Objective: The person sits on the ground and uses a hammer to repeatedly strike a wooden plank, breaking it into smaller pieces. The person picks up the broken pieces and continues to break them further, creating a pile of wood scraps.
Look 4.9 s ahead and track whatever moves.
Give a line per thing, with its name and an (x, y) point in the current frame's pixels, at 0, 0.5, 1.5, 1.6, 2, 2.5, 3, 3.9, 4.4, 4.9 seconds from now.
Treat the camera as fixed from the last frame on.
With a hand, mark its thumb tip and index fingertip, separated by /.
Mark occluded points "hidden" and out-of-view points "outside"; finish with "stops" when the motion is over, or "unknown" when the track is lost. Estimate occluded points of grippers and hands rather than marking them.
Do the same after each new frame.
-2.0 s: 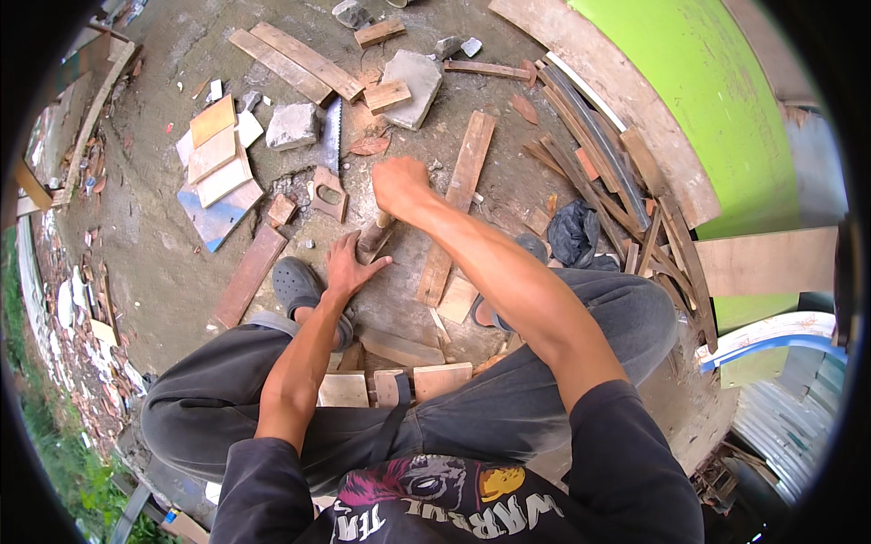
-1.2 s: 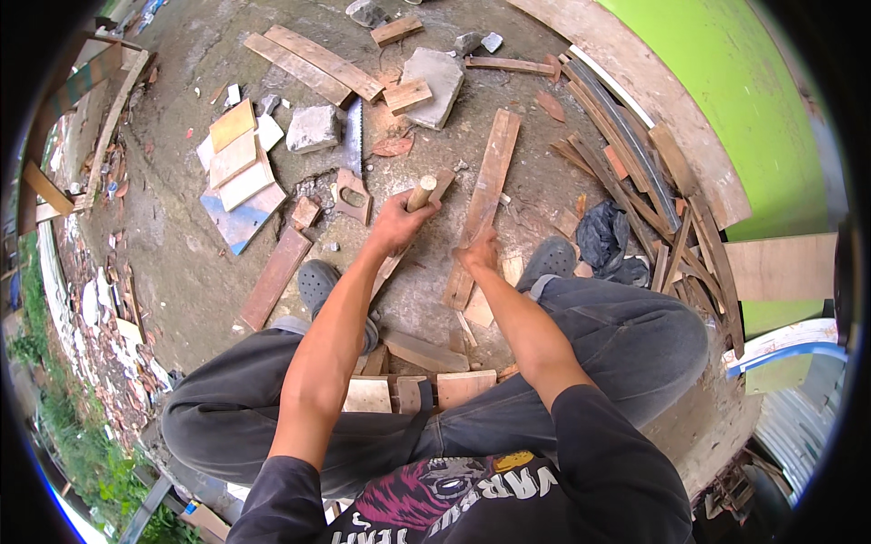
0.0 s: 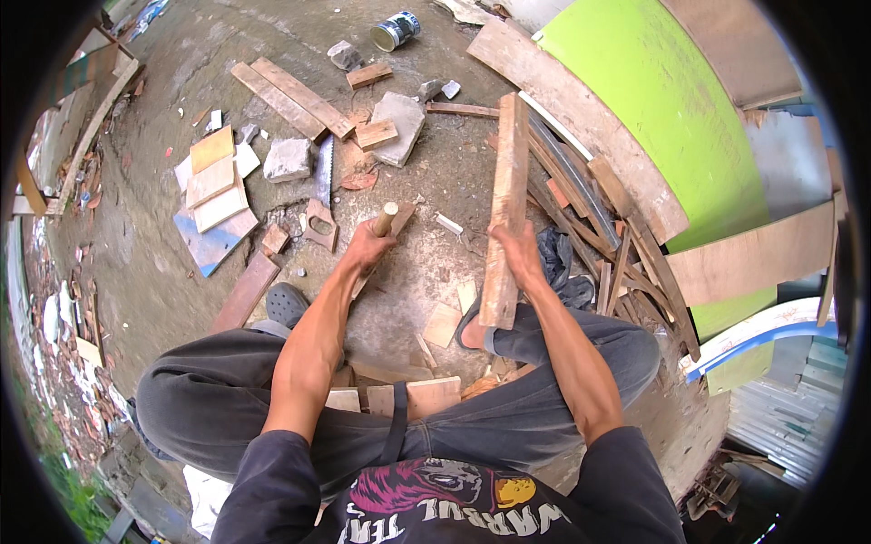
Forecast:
claw hammer with wooden handle: (382, 223) (370, 229) (274, 274) (276, 273) (299, 284) (314, 287) (357, 271) (444, 297) (469, 281) (467, 281)
light brown wooden plank: (506, 209) (457, 220) (456, 255) (446, 260) stops
long brown wooden plank with nails: (370, 267) (370, 267) (370, 267) (370, 267) (370, 267) (370, 267) (370, 267) (360, 276) (352, 285) (365, 279)
left hand: (396, 240)/(385, 238) (382, 246)/(373, 244) (270, 255)/(259, 272) (274, 254)/(263, 271) (300, 262)/(288, 275) (332, 274)/(325, 279) (371, 283)/(363, 282) (374, 295)/(355, 275) (344, 317)/(334, 301) (365, 297)/(357, 273)
right hand: (484, 242)/(508, 228) (454, 276)/(472, 252) (439, 268)/(467, 253) (421, 254)/(440, 235) (374, 283)/(371, 273) (379, 240)/(382, 232) (399, 270)/(411, 234) (467, 309)/(472, 304) (480, 286)/(490, 283) (486, 287)/(490, 284)

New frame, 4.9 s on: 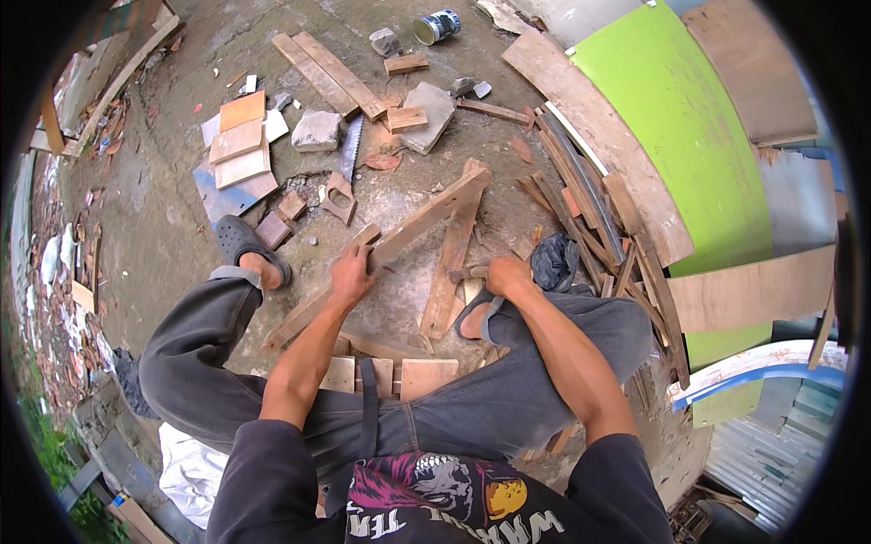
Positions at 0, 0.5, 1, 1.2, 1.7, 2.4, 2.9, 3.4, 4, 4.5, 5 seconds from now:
claw hammer with wooden handle: (476, 272) (481, 274) (484, 269) (485, 272) (483, 272) (421, 225) (411, 236) (420, 237) (461, 203) (448, 213) (499, 233)
long brown wooden plank with nails: (377, 256) (379, 272) (364, 271) (364, 269) (358, 271) (362, 273) (361, 274) (361, 274) (361, 274) (363, 269) (364, 264)
left hand: (374, 274)/(370, 250) (377, 290)/(366, 263) (371, 285)/(358, 260) (376, 283)/(361, 261) (372, 278)/(331, 274) (378, 281)/(337, 278) (378, 280)/(339, 277) unknown
right hand: (493, 281)/(498, 279) (498, 280)/(503, 279) (496, 270)/(507, 263) (502, 274)/(514, 276) (489, 283)/(503, 278) (436, 225)/(441, 224) (424, 243)/(429, 245) (432, 243)/(439, 234) (474, 205)/(485, 202) (462, 218)/(474, 215) (514, 249)/(525, 257)

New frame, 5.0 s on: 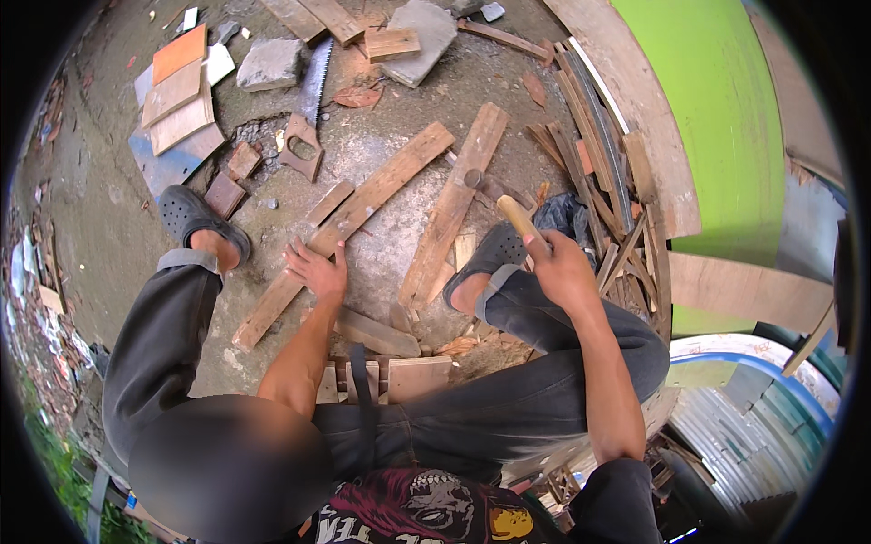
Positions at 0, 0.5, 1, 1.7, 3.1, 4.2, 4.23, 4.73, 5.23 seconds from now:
claw hammer with wooden handle: (512, 211) (506, 274) (477, 257) (429, 196) (445, 128) (432, 193) (439, 195) (460, 173) (427, 184)
long brown wooden plank with nails: (336, 231) (354, 213) (342, 225) (344, 236) stops
left hand: (343, 243)/(301, 233) (399, 190)/(394, 177) (366, 205)/(315, 191) (368, 229)/(309, 228) stops
right hand: (530, 238)/(540, 244) (528, 307)/(534, 299) (488, 288)/(492, 283) (446, 209)/(449, 184) (457, 163)/(456, 133) (464, 214)/(456, 182) (469, 220)/(462, 190) (469, 200)/(477, 192) (435, 177)/(447, 178)

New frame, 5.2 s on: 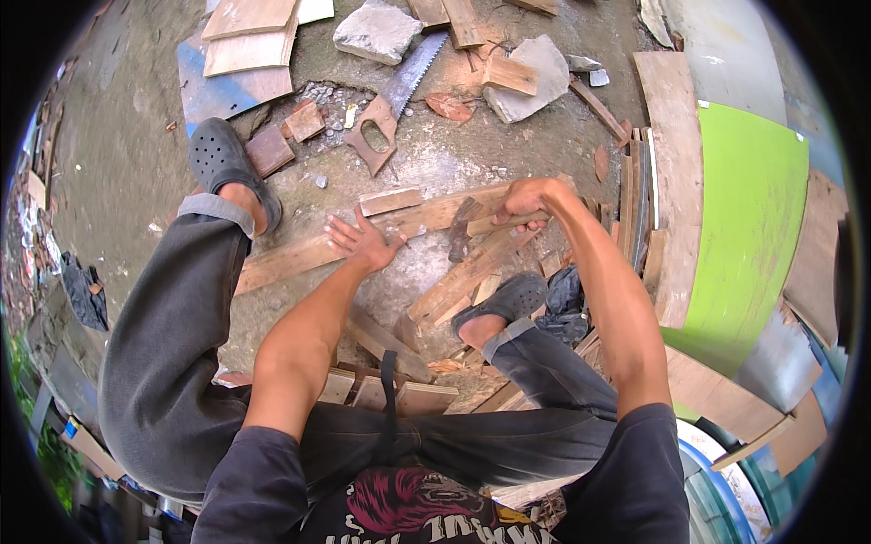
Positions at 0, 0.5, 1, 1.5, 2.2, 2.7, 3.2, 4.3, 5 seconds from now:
claw hammer with wooden handle: (487, 224) (484, 214) (536, 177) (474, 223) (462, 225) (481, 225) (478, 203) (484, 219) (477, 208)
right hand: (499, 223)/(507, 225) (497, 212)/(510, 216) (550, 181)/(552, 184) (494, 214)/(500, 215) (527, 192)/(513, 203) (533, 167)/(506, 191) (500, 132)/(496, 159) (536, 177)/(521, 192) (520, 190)/(504, 198)

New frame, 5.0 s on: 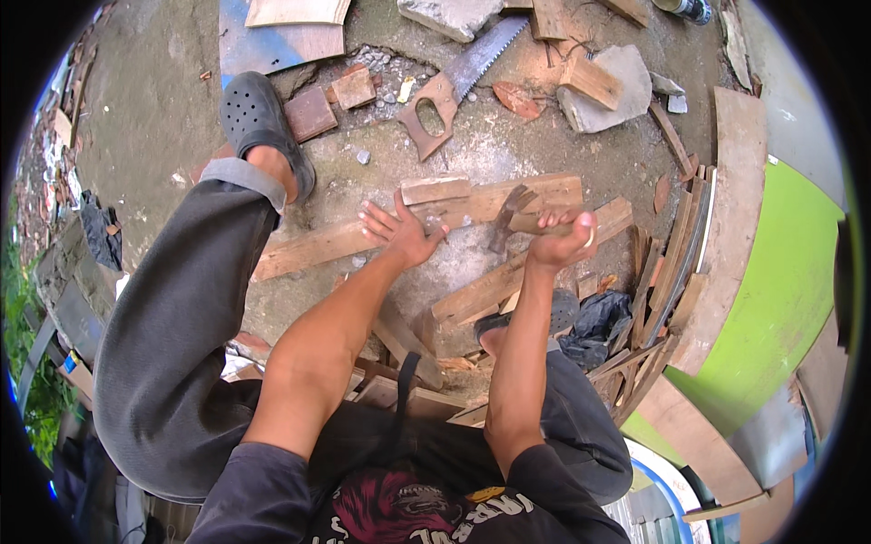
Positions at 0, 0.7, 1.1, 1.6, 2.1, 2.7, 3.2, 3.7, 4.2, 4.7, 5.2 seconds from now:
claw hammer with wooden handle: (531, 223) (534, 207) (514, 238) (511, 265) (566, 274) (526, 231) (503, 236) (494, 245) (545, 373) (506, 340) (503, 310)
long brown wooden plank with nails: (415, 222) (418, 220) (418, 220) (417, 220) (416, 221) (418, 220) (415, 217) (412, 215) (405, 205) (396, 204) (451, 219)
right hand: (581, 214)/(562, 218) (596, 170)/(580, 183) (540, 261)/(523, 253) (513, 291)/(507, 285) (543, 258)/(530, 270) (507, 245)/(506, 257) (487, 257)/(488, 265) (480, 274)/(485, 279) (535, 404)/(551, 406) (513, 377)/(526, 369) (518, 341)/(524, 326)

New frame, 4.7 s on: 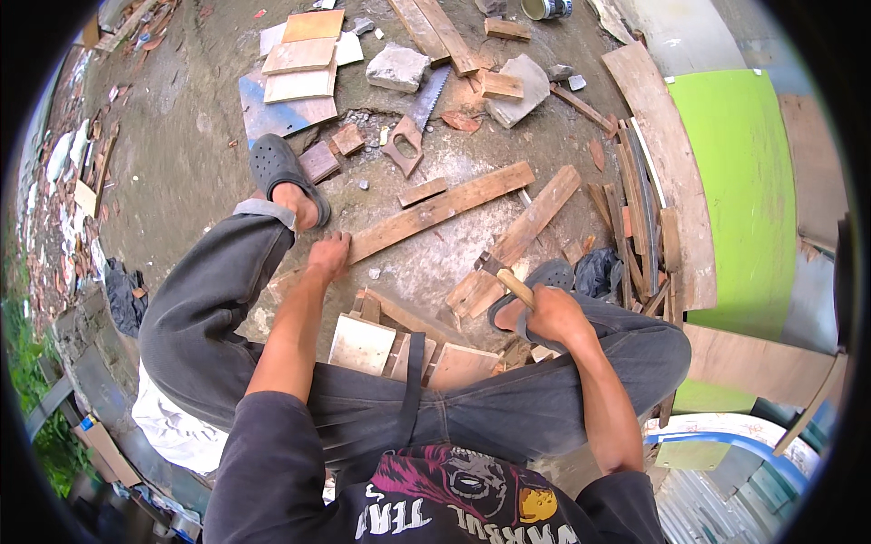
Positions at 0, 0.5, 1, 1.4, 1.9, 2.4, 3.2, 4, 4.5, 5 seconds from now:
claw hammer with wooden handle: (510, 282) (499, 261) (444, 216) (409, 213) (409, 210) (474, 210) (452, 214) (470, 251) (457, 195) (455, 225)
long brown wooden plank with nails: (396, 228) (441, 222) (441, 224) (438, 228) (442, 227) stops
left hand: (345, 270)/(342, 242) (400, 253)/(402, 216) (382, 264)/(382, 230) (389, 265)/(388, 230) (388, 265)/(387, 229) (385, 267)/(382, 231) (398, 266)/(379, 233) (398, 262)/(377, 231) unknown
right hand: (528, 311)/(538, 305) (520, 280)/(522, 271) (452, 210)/(454, 204) (422, 221)/(429, 218) (424, 201)/(436, 201) (487, 224)/(487, 221) (456, 236)/(467, 220) (475, 269)/(484, 258) (455, 215)/(466, 206) (459, 246)/(472, 239)

